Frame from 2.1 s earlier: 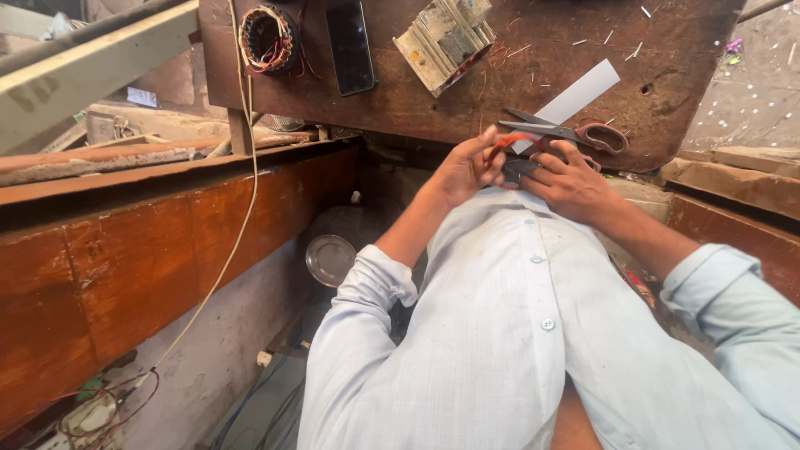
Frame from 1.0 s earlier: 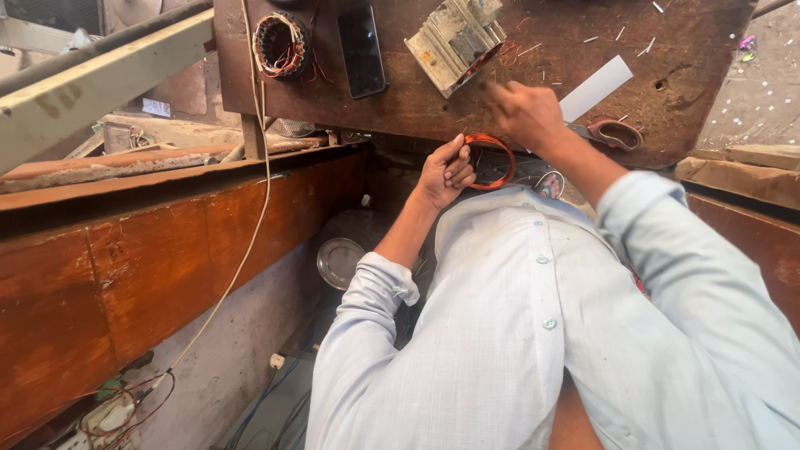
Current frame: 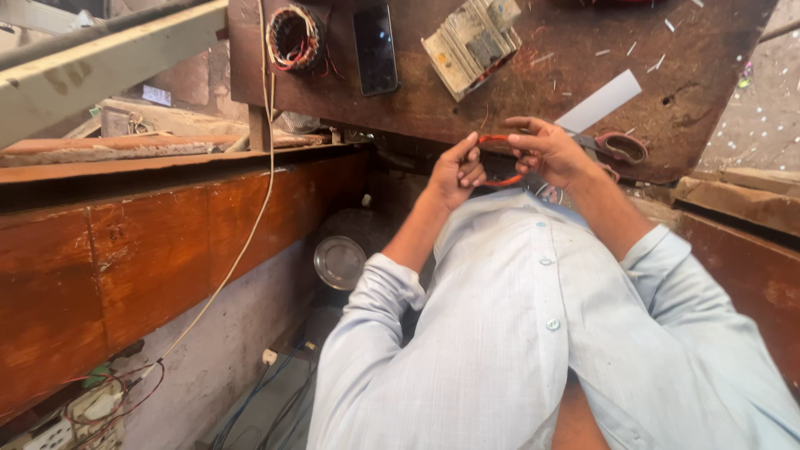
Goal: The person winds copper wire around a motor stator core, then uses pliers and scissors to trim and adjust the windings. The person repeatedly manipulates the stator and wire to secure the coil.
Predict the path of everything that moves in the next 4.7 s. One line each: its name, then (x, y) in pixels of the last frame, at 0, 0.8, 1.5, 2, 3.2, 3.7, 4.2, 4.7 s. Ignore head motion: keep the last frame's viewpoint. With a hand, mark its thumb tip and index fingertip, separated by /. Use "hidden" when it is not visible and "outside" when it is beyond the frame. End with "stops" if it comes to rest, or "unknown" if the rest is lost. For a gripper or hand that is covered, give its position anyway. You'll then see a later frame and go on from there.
copper wire coil: (500, 160) (465, 160) (472, 146) (478, 135) (536, 107) (531, 85) (515, 61) hidden
finned metal motor stator housing: (471, 46) (471, 46) (471, 46) (471, 46) (523, 45) (515, 32) (478, 34) (453, 51)
left hand: (470, 130)/(467, 156) (447, 194)/(436, 168) (464, 160)/(445, 155) (460, 159)/(444, 149) (574, 43)/(580, 22) outside (453, 14)/(452, 24) (418, 27)/(408, 26)
right hand: (511, 137)/(502, 123) (491, 188)/(501, 164) (481, 153)/(464, 132) (497, 124)/(491, 106) (549, 101)/(550, 91) (542, 73)/(545, 59) (517, 75)/(515, 58) (503, 84)/(498, 75)

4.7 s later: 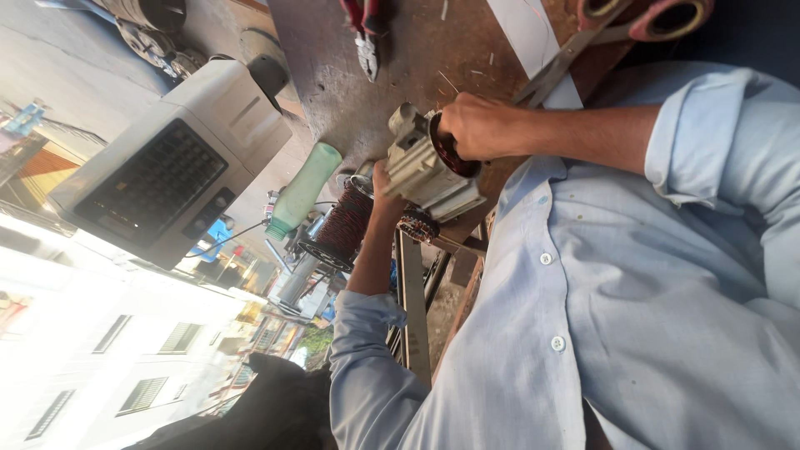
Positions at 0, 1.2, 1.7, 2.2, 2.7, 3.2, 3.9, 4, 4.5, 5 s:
finned metal motor stator housing: (432, 171) (452, 162) (452, 162) (452, 152) (455, 152) (454, 147) (443, 175) stops
red-handled scissors: (580, 41) (580, 41) (580, 41) (580, 41) (580, 41) (580, 41) (580, 41) (580, 41) (571, 68) (600, 8)
left hand: (417, 166)/(417, 169) (437, 160)/(429, 157) (435, 169)/(427, 171) (450, 167)/(440, 161) (439, 157)/(432, 157) (431, 153)/(406, 151) (457, 221)/(432, 221) (470, 230)/(441, 234) (555, 180)/(542, 187) (597, 69)/(641, 32)
right hand: (469, 144)/(459, 143) (456, 138)/(440, 142) (459, 128)/(441, 135) (465, 126)/(441, 133) (458, 129)/(435, 137) (448, 114)/(430, 117) (524, 76)/(507, 64) (528, 86)/(509, 77) (607, 75)/(567, 75) (658, 3)/outside

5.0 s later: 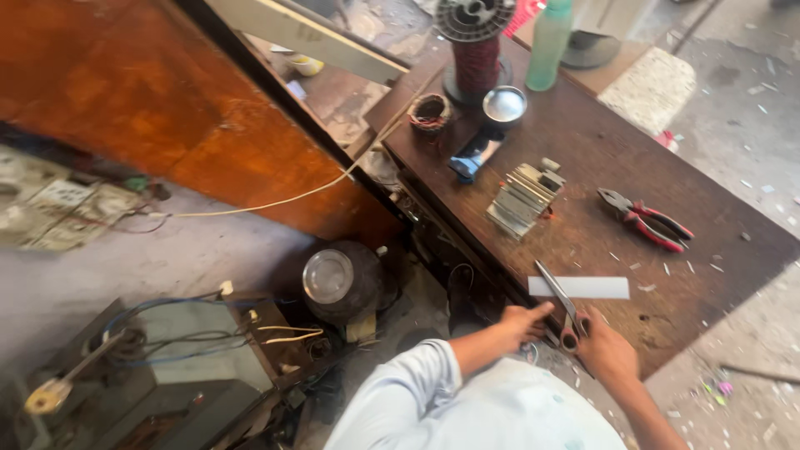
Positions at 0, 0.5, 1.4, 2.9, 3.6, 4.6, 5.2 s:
finned metal motor stator housing: (525, 200) (525, 200) (525, 200) (525, 200) (525, 200) (529, 172) (528, 170)
red-handled scissors: (569, 310) (575, 304) (550, 338) (605, 297) stops
long white insulation paper strip: (579, 288) (579, 288) (590, 307) (609, 308) stops
small white paper piece: hidden hidden hidden (553, 318) hidden (550, 177) (571, 148)
left hand: (551, 306)/(542, 319) (551, 300)/(541, 310) (541, 298)/(542, 300) (546, 308)/(549, 305) (542, 283)/(550, 276) (521, 167)/(524, 153) (522, 159)/(525, 149)
right hand: (582, 338)/(592, 314) (565, 342)/(580, 316) (544, 368)/(539, 347) (570, 336)/(589, 315) (553, 292)/(556, 285) (552, 182)/(556, 181) (580, 155)/(578, 155)

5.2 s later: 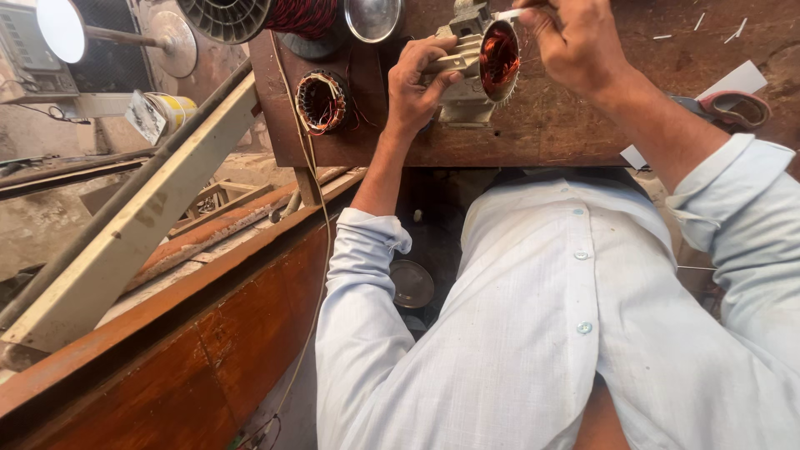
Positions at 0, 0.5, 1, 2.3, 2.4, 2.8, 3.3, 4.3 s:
finned metal motor stator housing: (478, 67) (471, 69) (470, 68) (474, 69) (475, 70) (480, 67) (508, 84) (501, 84)
small white paper piece: (510, 14) (497, 50) hidden hidden hidden hidden hidden hidden
left hand: (463, 75)/(453, 59) (460, 70)/(452, 54) (464, 63)/(453, 52) (464, 78)/(452, 65) (466, 79)/(455, 65) (482, 85)/(470, 71) (505, 130)/(493, 101) (468, 102)/(473, 76)
right hand: (531, 12)/(527, 13) (507, 50)/(511, 44) (509, 52)/(512, 47) (524, 57)/(538, 36) (516, 55)/(532, 34) (520, 60)/(530, 47) (536, 97)/(536, 85) (569, 64)/(560, 54)

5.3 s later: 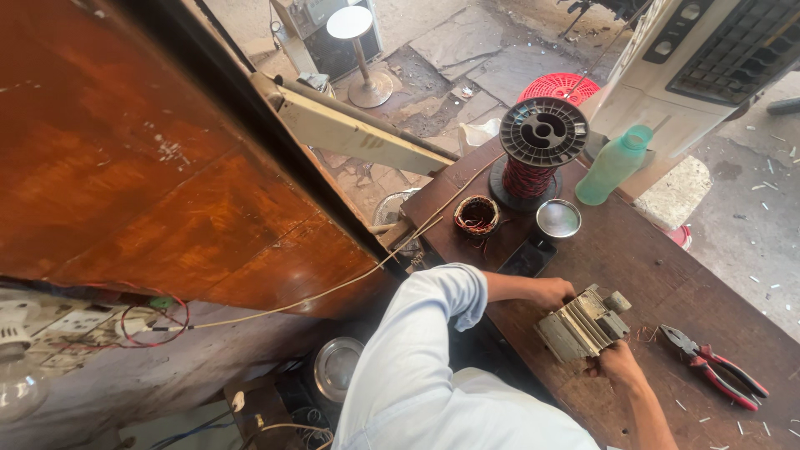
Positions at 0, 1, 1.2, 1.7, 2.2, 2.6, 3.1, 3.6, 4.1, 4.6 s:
finned metal motor stator housing: (582, 326) (593, 343) (592, 345) (590, 347) (590, 340) (590, 346) (592, 345) (592, 344) (591, 347) (589, 351)
left hand: (570, 316)/(578, 305) (561, 336)/(578, 335) (561, 340)/(581, 335) (556, 344)/(576, 334) (559, 341)/(583, 333) (565, 339)/(587, 332) (561, 336)/(580, 333) (569, 335)/(581, 331) stops
right hand: (591, 342)/(582, 346) (592, 361)/(602, 373) (594, 367)/(603, 376) (599, 381)/(601, 373) (601, 377)/(601, 372) (606, 364)/(599, 366) (607, 379)/(610, 364) (599, 371)/(606, 358) (598, 373)/(608, 361) (603, 374)/(609, 365)

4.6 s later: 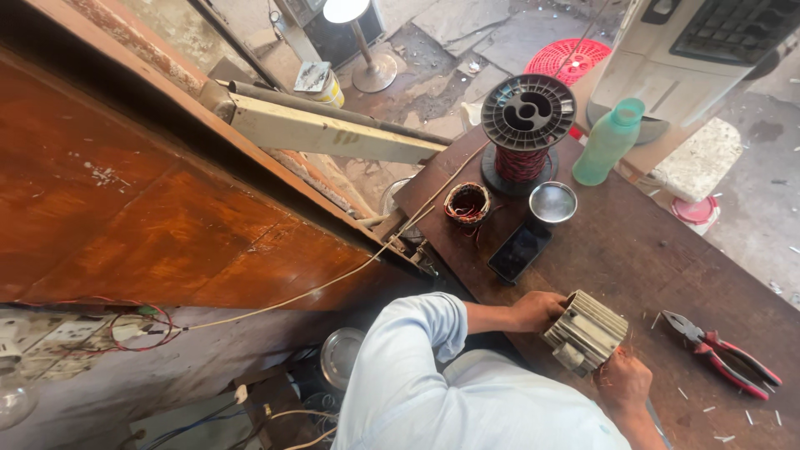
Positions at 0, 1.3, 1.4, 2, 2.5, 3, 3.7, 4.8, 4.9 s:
finned metal motor stator housing: (585, 333) (582, 317) (584, 315) (571, 313) (576, 313) (584, 319) stops
red-handled scissors: (658, 425) (658, 425) (658, 425) (658, 425) (658, 425) (663, 438) outside outside outside
left hand: (569, 320)/(579, 314) (562, 311)/(572, 301) (565, 312)/(572, 301) (538, 303)/(547, 277) (564, 299)/(579, 289) (529, 335)/(521, 318) (607, 440)/(603, 438) outside/(625, 443) outside
right hand: (600, 356)/(606, 347) (605, 342)/(604, 341) (606, 342)/(604, 342) (590, 349)/(598, 342) (594, 354)/(597, 341) outside outside outside outside

